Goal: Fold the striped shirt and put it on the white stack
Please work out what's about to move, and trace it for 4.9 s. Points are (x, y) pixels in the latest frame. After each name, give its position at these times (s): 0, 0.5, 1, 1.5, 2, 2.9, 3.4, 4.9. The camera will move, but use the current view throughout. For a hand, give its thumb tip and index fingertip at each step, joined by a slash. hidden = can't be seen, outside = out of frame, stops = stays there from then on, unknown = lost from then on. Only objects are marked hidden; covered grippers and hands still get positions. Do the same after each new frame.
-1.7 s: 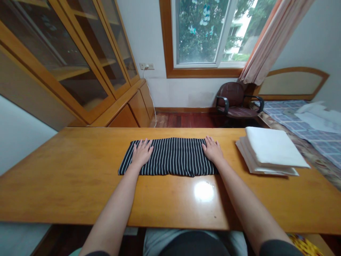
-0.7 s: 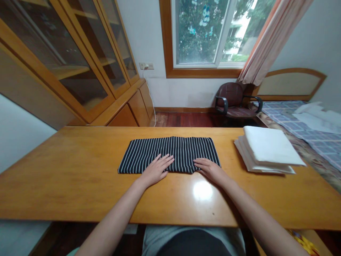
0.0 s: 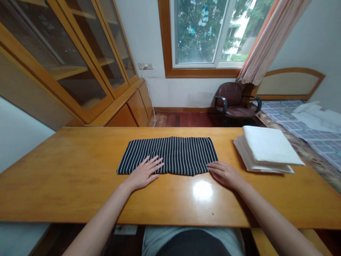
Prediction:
black and white striped shirt: (169, 155) (173, 162) (175, 164) (175, 164) (175, 164) (175, 164) (175, 164) (183, 162)
left hand: (157, 175)/(164, 164) (158, 171)/(162, 171) (177, 157)/(177, 145) (163, 155)/(163, 147) (149, 154)/(147, 147) (170, 154)/(170, 146) (156, 153)/(154, 145) (150, 150)/(148, 144)
right hand: (212, 173)/(206, 171) (212, 168)/(218, 175) (181, 157)/(181, 148) (202, 151)/(204, 144) (205, 151)/(208, 143) (184, 153)/(185, 144) (200, 149)/(202, 142) (216, 150)/(217, 142)

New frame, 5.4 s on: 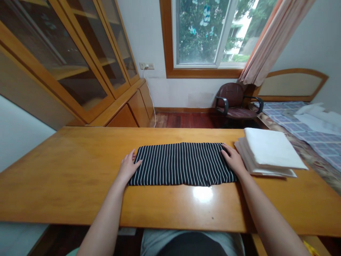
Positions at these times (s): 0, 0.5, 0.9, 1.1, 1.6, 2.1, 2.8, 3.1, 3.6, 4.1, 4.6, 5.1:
black and white striped shirt: (184, 164) (183, 164) (181, 163) (181, 163) (188, 162) (194, 164) (193, 162) (194, 162) (196, 164) (196, 165) (196, 165) (191, 164)
left hand: (140, 159)/(134, 149) (141, 164)/(136, 151) (138, 157)/(133, 146) (138, 155)/(135, 143) (163, 154)/(169, 142) (171, 160)/(173, 155) (176, 152)/(178, 144) (177, 148)/(177, 142) (187, 155)/(190, 148) (187, 154)/(191, 147) (187, 154)/(190, 148) (181, 153)/(186, 147)
right hand: (223, 151)/(221, 145) (218, 154)/(216, 147) (197, 165)/(192, 157) (179, 172)/(174, 161) (175, 163)/(170, 158) (181, 155)/(184, 146) (181, 178)/(179, 176) (183, 182)/(182, 182) (187, 189)/(182, 183) (196, 159)/(193, 154) (215, 150)/(218, 143) (188, 167)/(189, 156)

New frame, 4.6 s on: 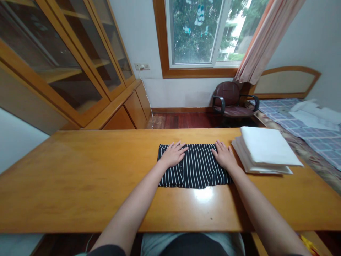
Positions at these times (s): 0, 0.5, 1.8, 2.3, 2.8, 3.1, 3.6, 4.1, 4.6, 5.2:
left hand: (184, 155)/(188, 148) (179, 154)/(183, 148) (179, 155)/(183, 148) (179, 155)/(183, 148) (179, 155)/(183, 148) (179, 155)/(183, 148) (179, 155)/(183, 148) (179, 155)/(183, 148) (179, 155)/(183, 148) (177, 151)/(180, 142)
right hand: (213, 150)/(215, 143) (186, 169)/(187, 157) (196, 149)/(199, 142) (197, 149)/(200, 141) (191, 165)/(193, 154) (202, 164)/(205, 154) (191, 155)/(192, 146) (199, 150)/(201, 143) (188, 162)/(189, 152) (208, 163)/(208, 154)

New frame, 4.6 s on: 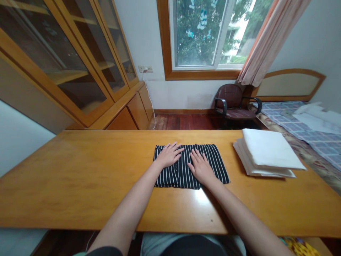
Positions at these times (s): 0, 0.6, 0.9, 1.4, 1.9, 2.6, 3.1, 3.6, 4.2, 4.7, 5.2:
black and white striped shirt: (189, 166) (189, 166) (189, 166) (188, 166) (176, 167) (186, 166) (194, 166) (193, 165) (194, 166) (191, 167) (191, 168)
left hand: (180, 156)/(184, 149) (178, 152)/(181, 143) (156, 152)/(154, 145) (158, 164)/(152, 153) (147, 159)/(141, 147) (173, 148)/(178, 132) (202, 159)/(204, 150) (185, 187)/(191, 171) (173, 186)/(186, 177) (193, 155)/(195, 148) (185, 153)/(184, 147)
right hand: (189, 163)/(190, 153) (209, 165)/(209, 155) (218, 163)/(214, 156) (218, 163)/(214, 157) (207, 174)/(203, 167) unknown

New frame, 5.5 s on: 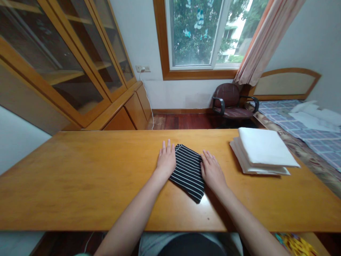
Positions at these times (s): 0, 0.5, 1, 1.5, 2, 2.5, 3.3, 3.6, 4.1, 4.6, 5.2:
left hand: (172, 156)/(174, 146) (187, 155)/(187, 147) (173, 160)/(174, 151) (180, 161)/(179, 152) (166, 156)/(166, 149) (179, 164)/(179, 155) (177, 163)/(175, 153) stops
right hand: (202, 164)/(199, 154) (188, 176)/(190, 163) (203, 163)/(203, 153) (187, 166)/(190, 155) (205, 163)/(205, 155) (185, 168)/(186, 157) (195, 167)/(198, 157) (197, 166)/(200, 156) (198, 165)/(201, 156) unknown

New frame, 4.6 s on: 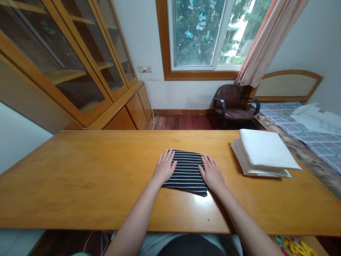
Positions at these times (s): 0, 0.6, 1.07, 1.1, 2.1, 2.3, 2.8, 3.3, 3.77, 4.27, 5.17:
black and white striped shirt: (185, 170) (185, 170) (185, 169) (184, 169) (178, 167) (177, 168) (178, 169) (180, 175) (179, 174) (178, 173) (176, 170)

